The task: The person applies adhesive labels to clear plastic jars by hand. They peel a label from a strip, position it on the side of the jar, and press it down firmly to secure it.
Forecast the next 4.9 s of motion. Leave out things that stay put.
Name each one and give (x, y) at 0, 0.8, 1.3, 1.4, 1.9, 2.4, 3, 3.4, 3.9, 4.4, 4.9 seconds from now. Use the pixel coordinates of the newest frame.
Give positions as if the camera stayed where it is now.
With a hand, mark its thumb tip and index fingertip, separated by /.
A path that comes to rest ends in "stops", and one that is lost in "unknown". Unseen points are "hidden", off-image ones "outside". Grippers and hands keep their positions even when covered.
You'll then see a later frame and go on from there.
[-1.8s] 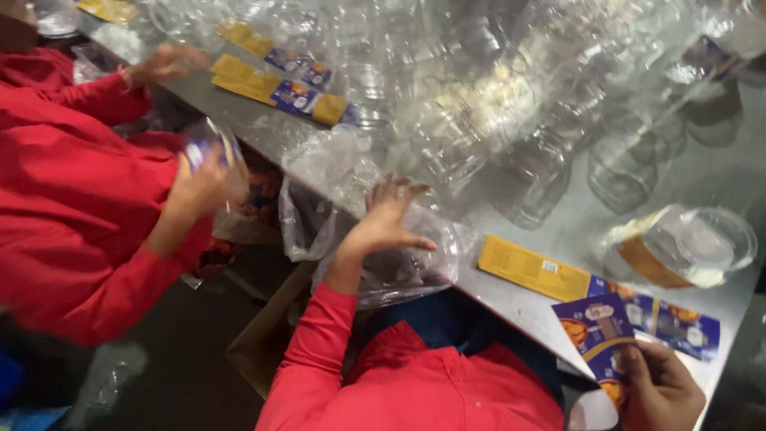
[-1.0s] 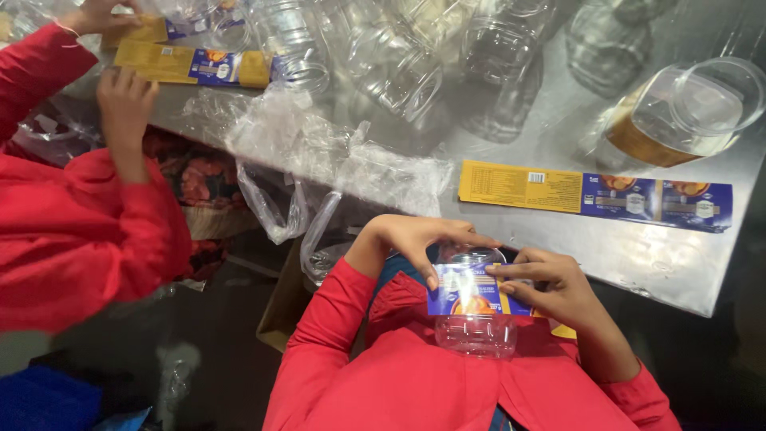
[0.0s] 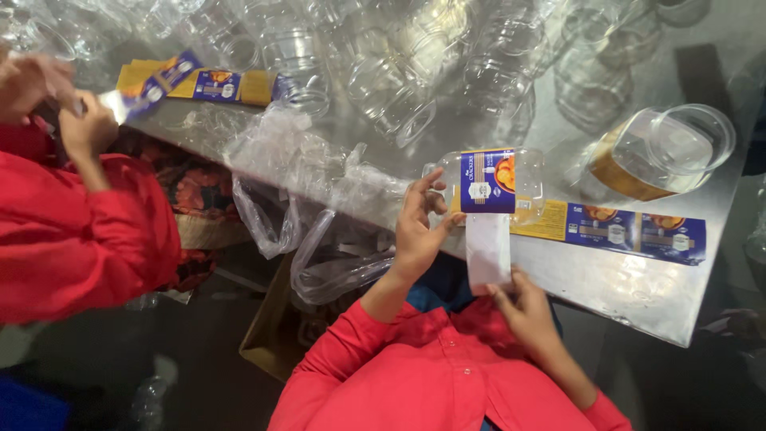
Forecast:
clear plastic jar: (491, 183) (515, 261) (347, 286) (311, 327) (301, 309) hidden hidden hidden hidden hidden hidden
purple and yellow label: (488, 198) (518, 257) (359, 287) (317, 329) (300, 306) hidden hidden hidden hidden hidden hidden
purple and yellow label: (577, 225) (577, 225) (577, 225) (577, 225) (572, 242) (534, 242) (540, 247) (628, 265) (520, 302) (525, 294) (504, 288)
left hand: (465, 220)/(438, 171) (500, 259)/(491, 218) (360, 285)/(351, 253) (323, 304)/(309, 284) (421, 266)/(408, 242) (499, 277)/(508, 256) (507, 295)/(514, 274) (461, 240)/(464, 238) (493, 270)/(497, 257) (378, 228)/(387, 226) (420, 249)/(409, 235)
right hand: (494, 287)/(503, 263) (524, 262)/(543, 252) (469, 239)/(474, 212) (472, 236)/(472, 214) (488, 264)/(488, 260) (509, 281)/(506, 269) (528, 291)/(537, 264) (740, 285)/outside (503, 279)/(499, 266) (531, 281)/(527, 263) (501, 265)/(492, 256)

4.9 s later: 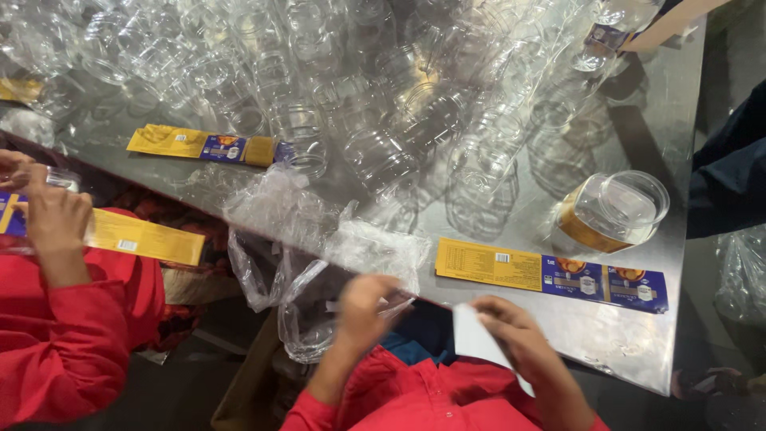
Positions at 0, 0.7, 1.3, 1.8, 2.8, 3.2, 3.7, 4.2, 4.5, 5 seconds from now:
clear plastic jar: (381, 162) (376, 148) (380, 241) (469, 379) (457, 332) (495, 268) (507, 293) (494, 292) (365, 349) (269, 391)
purple and yellow label: (485, 341) (570, 330) (579, 349) (497, 371) (437, 300) (475, 270) (509, 291) (499, 292) (379, 354) (271, 392)
left hand: (404, 304)/(393, 290) (418, 172)/(415, 129) (386, 231)/(376, 203) (452, 329)/(479, 322) (411, 333)/(432, 271) (470, 297)/(431, 235) (499, 316)/(473, 255) (488, 297)/(463, 254) (370, 352)/(369, 310) (385, 304)/(374, 284)
right hand: (481, 319)/(472, 310) (590, 346)/(586, 325) (605, 344)/(602, 338) (512, 367)/(504, 355) (511, 392)/(499, 340) (488, 340)/(513, 318) (498, 361)/(517, 349) (514, 297)/(520, 273) (477, 302)/(487, 272) (474, 299)/(477, 281)

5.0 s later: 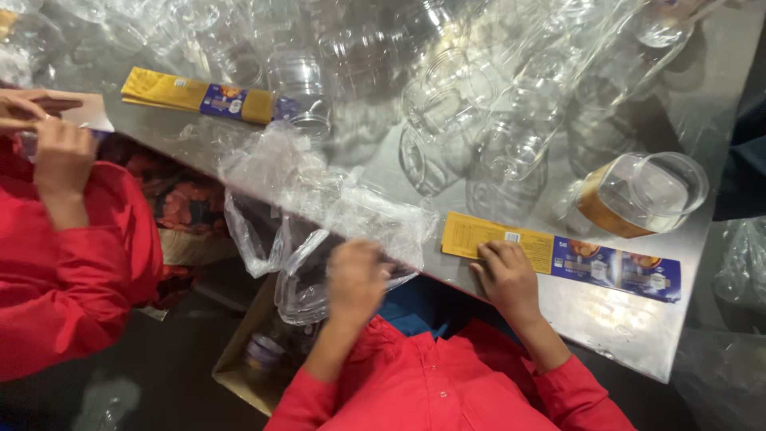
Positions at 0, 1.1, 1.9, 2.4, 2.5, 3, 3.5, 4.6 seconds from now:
clear plastic jar: hidden (523, 132) (523, 132) (523, 132) (523, 132) (523, 132) (523, 132) (556, 103)
purple and yellow label: (559, 256) (560, 292) (518, 299) (567, 324) (609, 310) (501, 330) (502, 319) (591, 316)
left hand: (386, 267)/(377, 246) (460, 265)/(466, 272) (474, 280)/(481, 277) (488, 294)/(496, 283) (456, 276)/(460, 268) (492, 309)/(487, 283) (439, 281)/(444, 283) (586, 110)/(592, 81)
right hand: (478, 267)/(483, 250) (489, 297)/(482, 286) (490, 301)/(486, 290) (719, 363)/(688, 351) (737, 342)/(746, 327) (493, 327)/(497, 295) (510, 309)/(505, 297) (604, 331)/(591, 305)

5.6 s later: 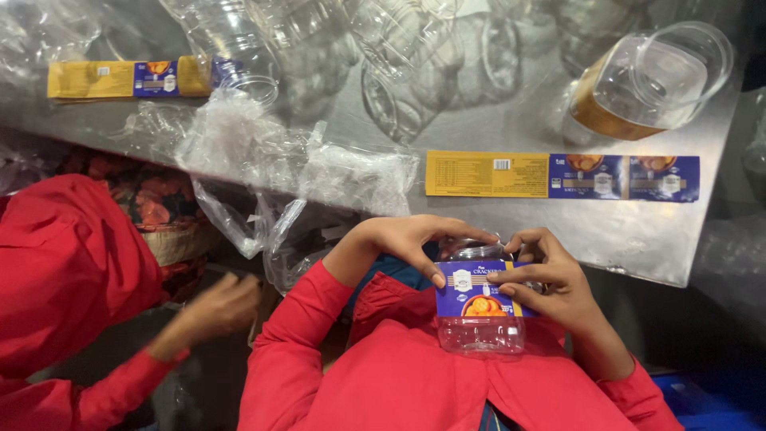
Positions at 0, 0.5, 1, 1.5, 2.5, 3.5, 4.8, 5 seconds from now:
clear plastic jar: (479, 297) (508, 219) (533, 179) (521, 212) (296, 298) (280, 313) stops
purple and yellow label: (481, 291) (480, 185) (540, 186) (529, 212) (306, 299) (287, 305) stops
purple and yellow label: (559, 176) (559, 176) (559, 176) (559, 176) (519, 145) (499, 229) (497, 274) (487, 260)
left hand: (440, 289)/(494, 239) (451, 216)/(451, 153) (525, 217)/(501, 161) (518, 217)/(500, 172) (296, 288)/(281, 268) (476, 246)/(483, 236) (476, 248)/(471, 228) (472, 242)/(474, 231)
right hand: (505, 292)/(498, 277) (535, 260)/(554, 213) (516, 268)/(540, 255) (537, 213)/(561, 192) (529, 180)/(528, 176) (502, 255)/(491, 241) (486, 250)/(481, 236) (497, 244)/(490, 233)

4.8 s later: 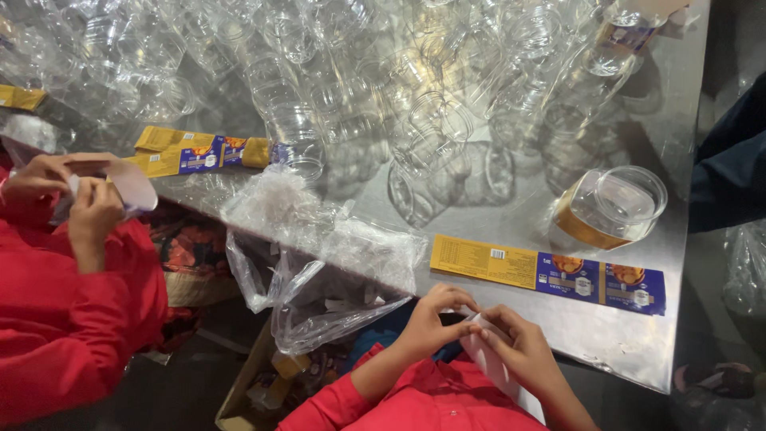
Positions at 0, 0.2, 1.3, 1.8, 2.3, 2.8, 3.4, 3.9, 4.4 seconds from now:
clear plastic jar: hidden hidden hidden (421, 158) (455, 367) (461, 376) (477, 247) (503, 314) (454, 315)
purple and yellow label: (493, 359) (483, 345) (511, 287) (602, 322) (451, 365) (463, 363) (469, 258) (503, 310) (457, 318)
left hand: (476, 330)/(472, 310) (471, 324)/(474, 313) (480, 237)/(478, 185) (439, 161)/(453, 131) (433, 326)/(464, 315) (416, 374)/(470, 320) (466, 276)/(426, 227) (492, 314)/(472, 265) (450, 321)/(434, 273)
right hand: (483, 335)/(479, 322) (492, 331)/(486, 320) (519, 307)/(515, 293) (629, 333)/(635, 317) (481, 366)/(473, 351) (485, 365)/(475, 353) (476, 335)/(488, 318) (499, 333)/(517, 324) (489, 289)/(490, 263)

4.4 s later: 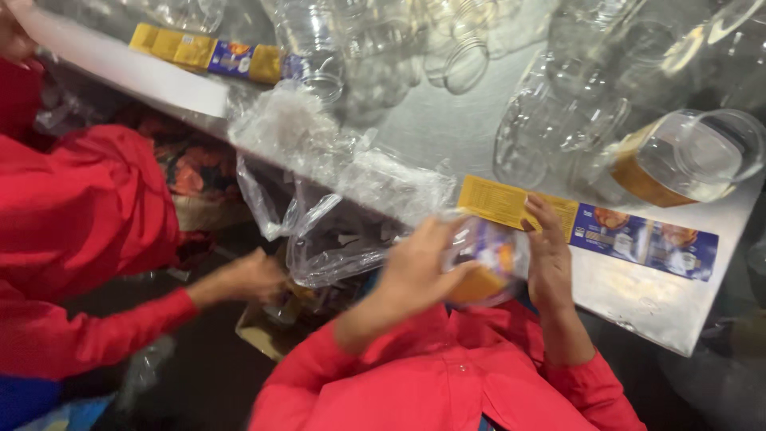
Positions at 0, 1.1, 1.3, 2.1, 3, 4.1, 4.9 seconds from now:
clear plastic jar: (551, 132) (551, 132) (551, 132) (551, 132) (551, 132) (551, 132) (477, 305)
purple and yellow label: (583, 226) (522, 260) (524, 261) (625, 286) (502, 295) (569, 227) (526, 284)
left hand: (476, 265)/(465, 213) (468, 272)/(482, 257) (479, 273)/(492, 260) (459, 245)/(469, 238) (488, 261)/(492, 255) (565, 184)/(576, 98) (489, 263)/(503, 236)
right hand: (520, 235)/(525, 208) (482, 294)/(481, 281) (493, 283)/(491, 270) outside (508, 276)/(503, 265) (588, 253)/(592, 236) (563, 296)/(561, 275)

